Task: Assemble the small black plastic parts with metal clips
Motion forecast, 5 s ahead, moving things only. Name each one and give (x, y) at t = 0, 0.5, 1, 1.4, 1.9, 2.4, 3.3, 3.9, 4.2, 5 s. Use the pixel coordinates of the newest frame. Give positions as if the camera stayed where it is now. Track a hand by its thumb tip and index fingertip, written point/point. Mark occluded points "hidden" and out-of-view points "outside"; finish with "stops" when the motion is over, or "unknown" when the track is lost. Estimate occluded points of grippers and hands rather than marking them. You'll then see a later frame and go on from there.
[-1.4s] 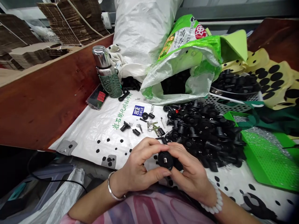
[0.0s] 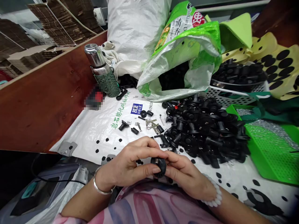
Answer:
black flanged plastic assembly: (159, 167) (157, 169) (161, 157) (162, 153) (163, 154) (165, 157) (168, 161) (165, 152) (162, 146) (158, 142)
left hand: (158, 170)/(172, 156) (154, 165)/(168, 158) (156, 154)/(167, 148) (157, 151)/(166, 144) (169, 169)/(170, 144) (169, 172)/(173, 146) (167, 167)/(180, 155) (160, 146)/(171, 142) (155, 141)/(163, 138) (152, 136)/(157, 134)
right hand: (162, 168)/(152, 162) (162, 172)/(153, 170) (165, 165)/(162, 156) (166, 163)/(168, 145) (170, 159)/(168, 149) (169, 160)/(162, 154) (171, 163)/(162, 165) (172, 157)/(161, 150) (166, 157)/(161, 145) (160, 147)/(159, 143)

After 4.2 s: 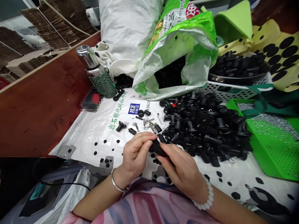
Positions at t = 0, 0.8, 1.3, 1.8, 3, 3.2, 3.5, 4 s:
black flanged plastic assembly: (157, 147) (154, 143) (152, 141) (154, 142) (152, 137) stops
left hand: (150, 142)/(158, 138) (147, 136)/(153, 134) (144, 135)/(149, 132) (146, 144)/(151, 131) (148, 137)/(151, 130) (148, 137)/(151, 129) (147, 138)/(149, 129) (149, 150)/(141, 127)
right hand: (162, 158)/(157, 145) (156, 148)/(155, 143) (154, 147)/(154, 143) (157, 148)/(153, 141) (150, 143)/(159, 139) (153, 143)/(156, 136) (152, 142)/(154, 141) (154, 143)/(152, 139)

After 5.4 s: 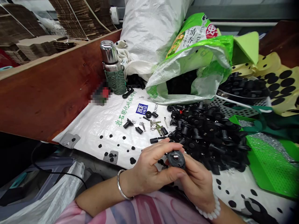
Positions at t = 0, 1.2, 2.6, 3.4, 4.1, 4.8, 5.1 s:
black flanged plastic assembly: (176, 159) (175, 164) (171, 159) (170, 151) (171, 150) (168, 150) (167, 149)
left hand: (184, 175)/(185, 146) (173, 162)/(187, 153) (178, 176)/(178, 148) (166, 149)/(174, 142) (167, 153)/(173, 141) (162, 147)/(171, 141) (160, 143)/(167, 140)
right hand: (177, 166)/(170, 155) (175, 165)/(169, 160) (173, 165)/(170, 153) (172, 159)/(171, 148) (174, 157)/(172, 147) (170, 159)/(170, 148) (169, 156)/(167, 148)

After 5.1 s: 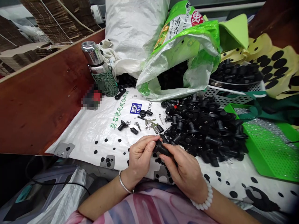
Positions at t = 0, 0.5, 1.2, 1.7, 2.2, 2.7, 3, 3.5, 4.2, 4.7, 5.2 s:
black flanged plastic assembly: (162, 148) (161, 144) (154, 139) (155, 137) hidden hidden hidden hidden hidden hidden hidden
thin metal clip: hidden hidden hidden hidden hidden hidden hidden hidden (144, 128) (148, 133) (167, 130)
left hand: (153, 143)/(161, 139) (153, 142)/(158, 132) (149, 142)/(152, 130) (152, 143)/(154, 129) (135, 139)/(137, 128) (125, 134)/(129, 130) (121, 132)/(125, 129) (122, 131)/(126, 129) (142, 139)/(142, 129) (145, 133)/(146, 129) (152, 124)/(153, 118)
right hand: (164, 156)/(161, 147) (163, 150)/(161, 144) (154, 142)/(153, 143) (156, 141)/(155, 145) (214, 108)/(226, 104) (154, 124)/(155, 125) (150, 124)/(151, 128) (150, 124)/(151, 127) (147, 129)/(147, 130) (151, 138)/(147, 135) (173, 135)/(171, 129)

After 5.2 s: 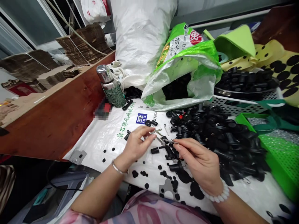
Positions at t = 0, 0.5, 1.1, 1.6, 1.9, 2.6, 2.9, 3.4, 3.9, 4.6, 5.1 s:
round black plastic disc: (148, 123) (147, 121) (164, 144) (162, 147) (163, 152) (168, 151) (167, 152) (166, 155) stops
thin metal clip: (170, 142) (183, 136) (175, 145) (170, 149) (168, 155) (172, 153) (171, 153) hidden hidden hidden hidden
left hand: (155, 135)/(157, 130) (153, 123)/(152, 120) (162, 143)/(167, 137) (160, 143)/(168, 142) (163, 144)/(169, 152) (170, 153)/(170, 146) (167, 151)/(168, 147) (167, 149)/(170, 152) (163, 156)/(170, 161) (163, 156)/(168, 162) (165, 156)/(168, 163)
right hand: (176, 147)/(173, 141) (191, 142)/(188, 137) (182, 150)/(179, 146) (178, 154)/(173, 149) (174, 158)/(168, 155) (175, 154)/(171, 153) (174, 154)/(170, 154) (173, 156)/(168, 155) (169, 163)/(165, 146) (165, 163)/(163, 150) (172, 161)/(170, 151)

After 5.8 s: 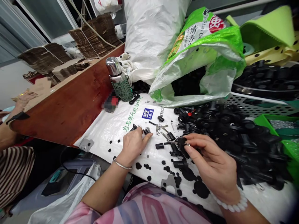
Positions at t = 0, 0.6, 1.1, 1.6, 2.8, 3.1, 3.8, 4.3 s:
round black plastic disc: (182, 144) (198, 138) (181, 148) (178, 148) (177, 147) (178, 147) (174, 151) (171, 156)
short black plastic sleeve: (146, 132) (149, 131) (163, 147) (161, 147) (161, 144) (157, 146) (153, 152) (145, 154)
thin metal clip: (171, 143) (190, 135) (173, 145) (171, 144) (183, 147) (184, 149) (178, 152) (177, 158)
left hand: (150, 134)/(142, 135) (151, 131)/(147, 131) (166, 151)/(166, 143) (167, 151)/(164, 143) (165, 148)/(168, 141) (164, 148)/(166, 142) (169, 156)/(169, 148) (165, 158)/(168, 151)
right hand: (188, 147)/(187, 145) (203, 141)/(204, 139) (188, 151)/(186, 148) (186, 150)/(184, 147) (186, 150)/(183, 147) (186, 153)/(184, 148) (183, 156)/(176, 151) (179, 162)/(174, 152)

